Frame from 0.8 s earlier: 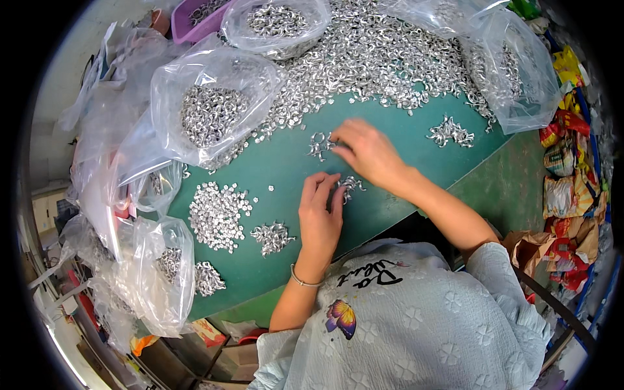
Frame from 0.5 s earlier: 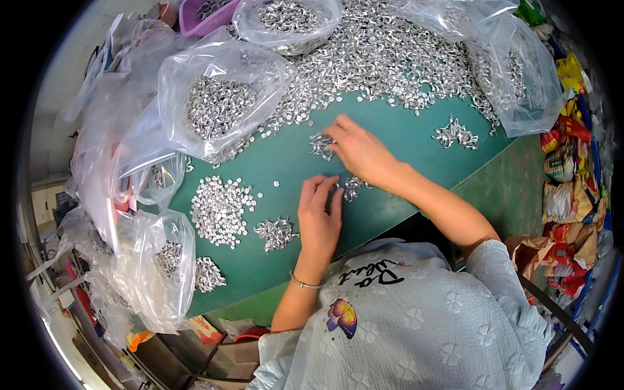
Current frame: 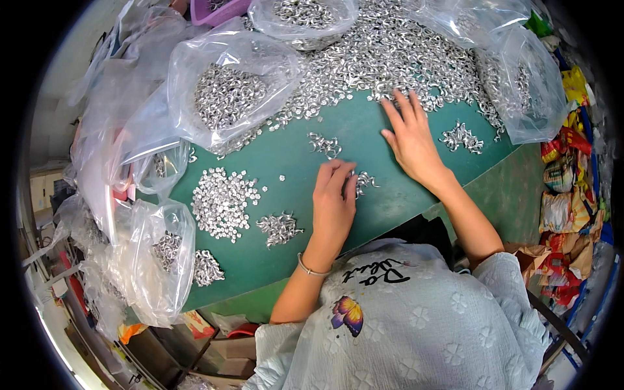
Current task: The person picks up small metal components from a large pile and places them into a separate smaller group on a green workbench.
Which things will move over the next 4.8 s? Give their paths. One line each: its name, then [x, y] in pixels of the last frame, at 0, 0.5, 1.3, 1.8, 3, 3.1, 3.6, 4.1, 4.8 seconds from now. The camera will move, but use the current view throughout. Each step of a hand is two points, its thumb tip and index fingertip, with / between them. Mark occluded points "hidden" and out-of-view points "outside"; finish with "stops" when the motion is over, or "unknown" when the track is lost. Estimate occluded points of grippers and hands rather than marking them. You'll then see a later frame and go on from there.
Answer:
left hand: [353, 177]/[353, 164] [377, 157]/[382, 134] [388, 196]/[389, 172] [356, 143]/[357, 125] [359, 145]/[358, 133] [363, 146]/[364, 137] [343, 150]/[338, 134] [345, 147]/[343, 134] [370, 174]/[374, 165]
right hand: [386, 128]/[384, 104] [419, 129]/[416, 107] [403, 163]/[399, 149] [417, 147]/[421, 136] [394, 127]/[394, 117] [388, 126]/[390, 120] [374, 138]/[374, 127] [385, 154]/[387, 152] [413, 149]/[409, 141]

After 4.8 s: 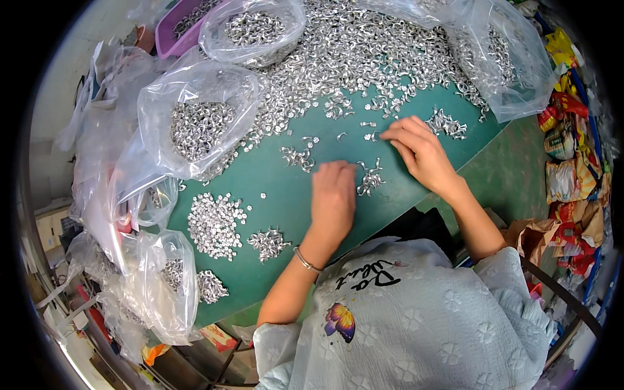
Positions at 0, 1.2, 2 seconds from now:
small bunch of curved silver metal components: [370, 179] [431, 115] hidden
empty clear plastic zip bag: [103, 177] [103, 177] [99, 218]
left hand: [352, 177]/[354, 168] [336, 206]/[325, 185] [106, 198]/[104, 192]
right hand: [393, 145]/[386, 137] [414, 134]/[418, 125] [326, 211]/[329, 208]

